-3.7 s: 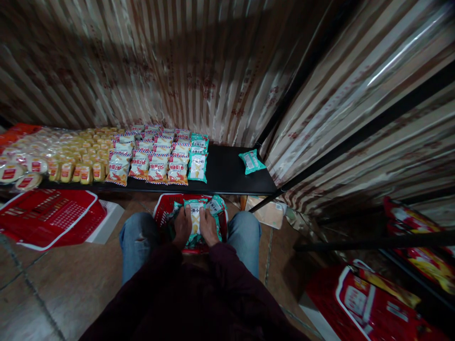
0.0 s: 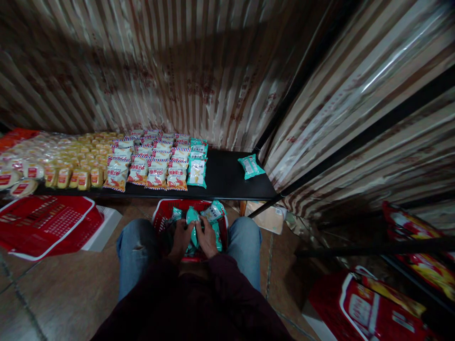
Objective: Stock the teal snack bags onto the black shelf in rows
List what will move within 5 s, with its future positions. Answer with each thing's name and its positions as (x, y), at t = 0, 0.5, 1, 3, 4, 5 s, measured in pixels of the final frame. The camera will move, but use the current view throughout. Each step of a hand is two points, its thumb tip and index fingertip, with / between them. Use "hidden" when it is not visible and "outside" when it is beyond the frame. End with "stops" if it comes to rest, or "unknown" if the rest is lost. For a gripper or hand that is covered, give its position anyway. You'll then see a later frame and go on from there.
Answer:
teal snack bag: (193, 225) (196, 222) (196, 223) (199, 203) (201, 186) (219, 177)

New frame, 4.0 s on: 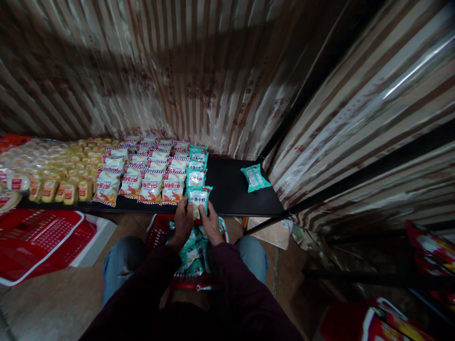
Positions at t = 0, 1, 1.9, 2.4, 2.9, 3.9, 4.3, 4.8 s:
teal snack bag: (198, 202) (218, 191) (223, 169) (220, 161) (217, 157) (214, 155) stops
left hand: (189, 203)/(189, 197) (211, 198)/(209, 191) (219, 179)/(217, 174) (219, 173)/(217, 169) stops
right hand: (201, 205)/(201, 198) (222, 195)/(222, 190) (227, 170)/(227, 170) (224, 161)/(227, 162) (221, 156)/(224, 158) (216, 159)/(220, 154) (217, 160)/(219, 155) (222, 165)/(226, 162)

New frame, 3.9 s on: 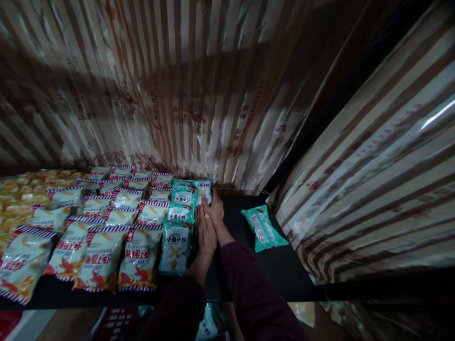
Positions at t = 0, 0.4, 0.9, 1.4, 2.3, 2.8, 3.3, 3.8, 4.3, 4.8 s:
teal snack bag: (210, 324) (210, 324) (210, 324) (210, 324) (200, 330) (204, 315) (194, 327) outside outside outside
left hand: (206, 216)/(201, 206) (207, 217)/(203, 205) (208, 217)/(204, 209) (211, 243)/(216, 239) outside unknown
right hand: (205, 197)/(211, 189) (206, 199)/(210, 191) (213, 208)/(219, 200) (217, 236)/(211, 230) outside/(193, 336) outside/(218, 320) outside/(210, 321) outside outside outside

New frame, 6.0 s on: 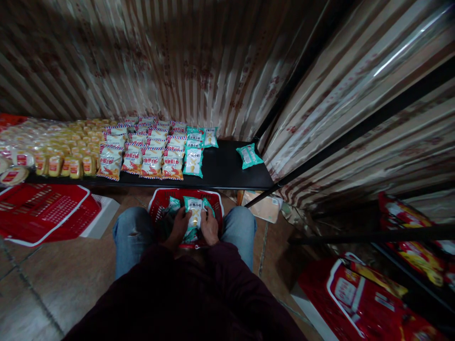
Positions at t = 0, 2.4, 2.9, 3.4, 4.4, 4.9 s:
right hand: (204, 210)/(203, 207) (203, 213)/(203, 210) (204, 212)/(199, 208) (200, 213)/(197, 214) (202, 212)/(198, 214) unknown

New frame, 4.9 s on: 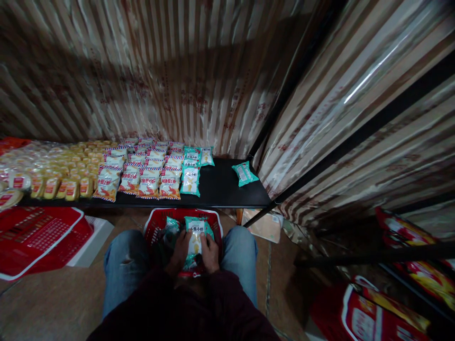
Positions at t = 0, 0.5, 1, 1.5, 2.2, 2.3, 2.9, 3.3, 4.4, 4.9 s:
teal snack bag: (196, 235) (197, 229) (197, 226) (205, 215) (215, 192) (216, 189) (216, 178) (215, 175) (210, 163) (210, 163)
left hand: (193, 231)/(194, 234) (193, 224)/(195, 227) (192, 220)/(194, 223) unknown

